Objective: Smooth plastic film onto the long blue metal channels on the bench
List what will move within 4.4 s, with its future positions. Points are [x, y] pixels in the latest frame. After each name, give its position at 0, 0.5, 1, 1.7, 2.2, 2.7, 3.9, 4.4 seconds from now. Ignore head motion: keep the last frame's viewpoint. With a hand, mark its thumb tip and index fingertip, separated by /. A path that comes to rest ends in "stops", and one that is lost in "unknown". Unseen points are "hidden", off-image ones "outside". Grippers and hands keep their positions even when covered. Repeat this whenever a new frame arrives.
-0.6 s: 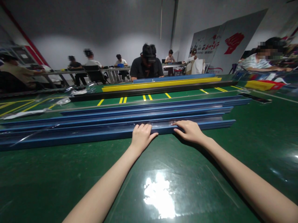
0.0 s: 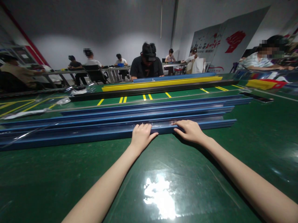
left hand: [157, 133]/[150, 130] [158, 133]/[150, 130] [158, 133]/[149, 129] [158, 133]/[149, 129] [157, 133]/[149, 130] [156, 133]/[149, 130] [150, 132]/[144, 130] [150, 132]/[144, 130]

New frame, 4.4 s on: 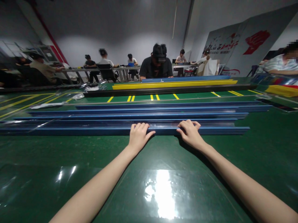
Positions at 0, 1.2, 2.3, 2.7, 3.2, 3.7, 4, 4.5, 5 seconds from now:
right hand: [178, 128]/[178, 130] [176, 122]/[180, 129] [172, 127]/[175, 131] stops

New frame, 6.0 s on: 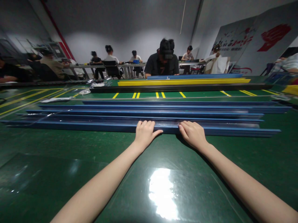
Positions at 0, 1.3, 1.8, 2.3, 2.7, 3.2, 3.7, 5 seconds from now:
long blue metal channel with clear film: [141, 127] [141, 127] [141, 127] [141, 127] [141, 127] [142, 127] [152, 127] [163, 128]
left hand: [163, 131]/[153, 128] [162, 131]/[154, 126] [163, 131]/[153, 126] [162, 131]/[153, 126] [162, 131]/[154, 126] [161, 130]/[158, 126] [161, 130]/[163, 126] [163, 131]/[156, 127]
right hand: [179, 126]/[181, 130] [174, 130]/[178, 127] [174, 129]/[179, 129] [175, 128]/[177, 130] [172, 129]/[175, 130] [170, 130]/[177, 129] [181, 127]/[187, 130] [179, 131]/[184, 130]

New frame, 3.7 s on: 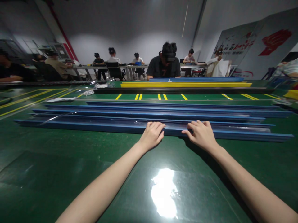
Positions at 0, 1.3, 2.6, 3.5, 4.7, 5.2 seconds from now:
long blue metal channel with clear film: [155, 128] [166, 130] [169, 130] stops
left hand: [164, 132]/[166, 127] [166, 133]/[158, 128] [167, 134]/[159, 130] [166, 134]/[160, 128] [167, 134]/[158, 131] [167, 133]/[158, 130]
right hand: [183, 130]/[189, 132] [181, 133]/[187, 132] [182, 136]/[181, 132] [181, 136]/[178, 127] stops

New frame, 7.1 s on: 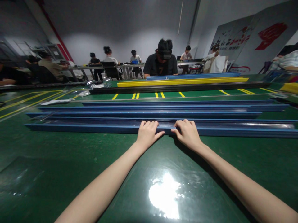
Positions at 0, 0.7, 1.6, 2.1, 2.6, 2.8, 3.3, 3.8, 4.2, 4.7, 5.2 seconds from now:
long blue metal channel with clear film: [169, 128] [183, 128] [193, 129] stops
right hand: [172, 129]/[174, 130] [186, 128]/[189, 130] [181, 131]/[185, 130] [179, 131]/[179, 128] stops

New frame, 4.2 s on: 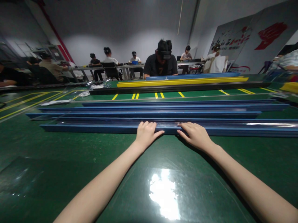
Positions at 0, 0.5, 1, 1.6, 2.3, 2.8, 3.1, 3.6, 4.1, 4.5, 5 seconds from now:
long blue metal channel with clear film: [192, 129] [192, 129] [192, 129] [192, 129] [192, 129] [192, 129] [192, 129] [192, 129] [202, 129] [214, 128] [213, 128]
right hand: [178, 131]/[178, 128] [178, 132]/[178, 128] [179, 132]/[178, 128] [178, 132]/[178, 128] [178, 131]/[178, 128] [178, 131]/[180, 130] [178, 131]/[179, 130] [173, 130]/[175, 130] [180, 129]/[181, 130] [194, 129]/[195, 131] [181, 132]/[180, 126]

